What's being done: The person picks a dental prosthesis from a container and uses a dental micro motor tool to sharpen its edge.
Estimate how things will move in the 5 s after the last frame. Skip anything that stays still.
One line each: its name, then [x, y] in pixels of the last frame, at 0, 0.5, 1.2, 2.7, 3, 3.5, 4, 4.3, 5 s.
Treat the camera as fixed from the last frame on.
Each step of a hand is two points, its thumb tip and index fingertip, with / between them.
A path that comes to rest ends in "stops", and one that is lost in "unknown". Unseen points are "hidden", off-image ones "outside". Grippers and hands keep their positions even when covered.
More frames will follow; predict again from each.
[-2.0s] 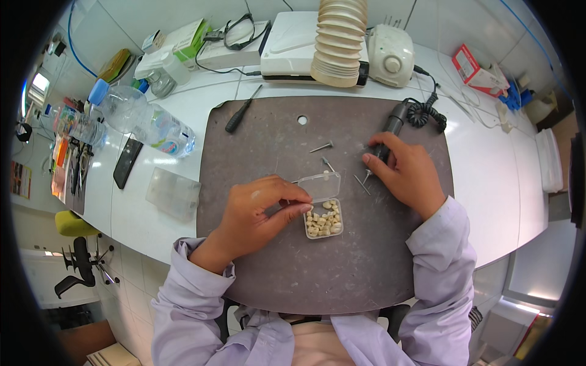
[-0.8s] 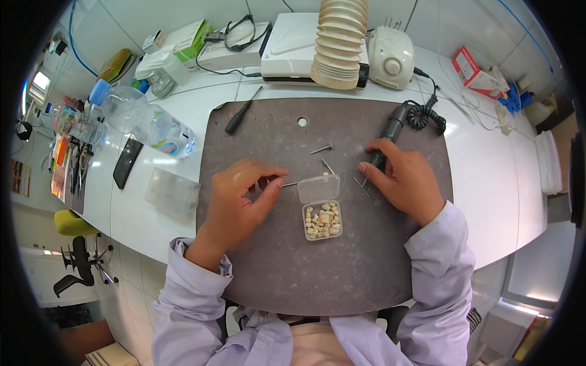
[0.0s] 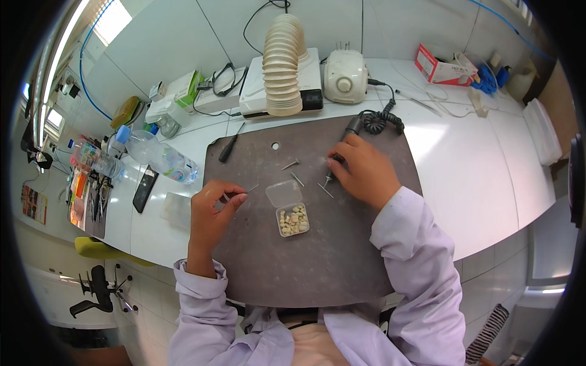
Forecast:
small clear plastic box of dental crowns: [292, 219] [290, 218] [236, 215] [231, 217] stops
dark grey micromotor handpiece: [346, 142] [344, 140] [341, 142] [341, 142] [341, 142] [352, 142] [343, 129] [350, 170] [329, 228]
small white dental prosthesis: [294, 184] [294, 184] hidden [307, 165] [299, 171] [260, 175] [266, 182] [268, 184] [273, 194]
thin metal dental bur: [252, 189] [272, 189] [272, 189] [272, 189] [272, 189] hidden hidden hidden hidden
left hand: [243, 196]/[238, 187] [291, 248]/[286, 226] [246, 230]/[236, 220] [307, 173]/[303, 162] [297, 180]/[294, 169] [262, 184]/[253, 177] [261, 187]/[273, 172] [260, 188]/[277, 176] [270, 197]/[283, 189]
right hand: [331, 164]/[333, 158] [330, 162]/[332, 155] [298, 186]/[291, 180] [313, 165]/[308, 159] [328, 148]/[330, 143] [339, 163]/[347, 155] [346, 139]/[337, 132] [331, 191]/[343, 159] [311, 224]/[299, 201]

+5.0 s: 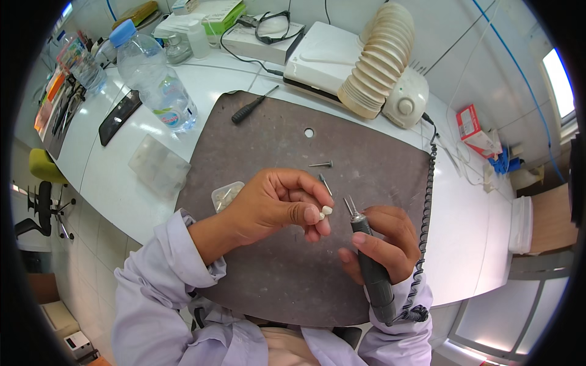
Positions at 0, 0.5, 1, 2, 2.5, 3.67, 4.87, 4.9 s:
dark grey micromotor handpiece: [374, 270] [381, 279] [379, 281] [368, 284] [375, 289] [380, 288] [379, 283] [379, 283]
small white dental prosthesis: [325, 211] [330, 216] [331, 220] stops
left hand: [312, 210]/[325, 201] [316, 213]/[328, 207] [318, 215]/[322, 211] [319, 218]/[319, 215] [315, 217]/[319, 216] [317, 225]/[315, 214] [317, 217]/[318, 213] [318, 218]/[318, 213]
right hand: [338, 249]/[357, 234] [339, 263]/[354, 238] [338, 264]/[362, 242] [331, 259]/[346, 245] [333, 267]/[352, 253] [336, 269]/[359, 256] [334, 268]/[360, 249] [334, 267]/[360, 249]

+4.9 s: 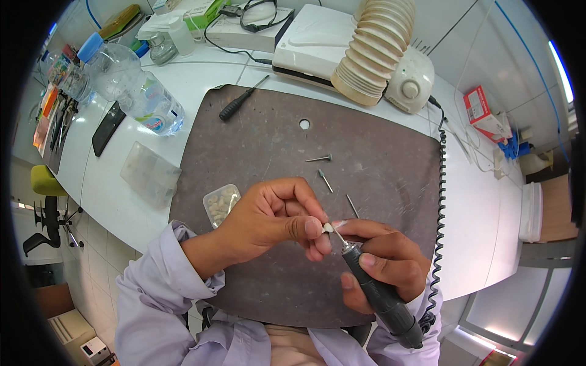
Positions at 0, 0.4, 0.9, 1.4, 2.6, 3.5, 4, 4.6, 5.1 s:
dark grey micromotor handpiece: [382, 295] [375, 296] [375, 296] [377, 296] [387, 300] [382, 299] [392, 303] [381, 299] [380, 298]
left hand: [313, 223]/[315, 217] [317, 229]/[316, 216] [315, 228]/[316, 218] [315, 231]/[313, 219] [312, 236]/[312, 226] stops
right hand: [335, 274]/[360, 260] [333, 271]/[350, 259] [333, 269]/[350, 260] [334, 269]/[354, 261] [339, 277]/[359, 267] [334, 275]/[356, 267] [339, 284]/[365, 273] [333, 275]/[355, 267] [335, 275]/[351, 264]

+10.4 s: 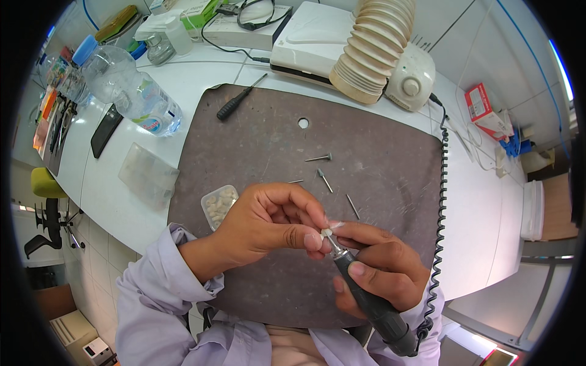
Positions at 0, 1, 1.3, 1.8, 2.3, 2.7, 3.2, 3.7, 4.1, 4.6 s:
left hand: [314, 241]/[315, 221] [313, 241]/[321, 225] [313, 237]/[319, 221] [315, 243]/[317, 222] [314, 229]/[319, 219] [311, 229]/[321, 217] [314, 236]/[316, 219] [313, 235]/[315, 219] [312, 234]/[317, 220] [316, 238]/[314, 221]

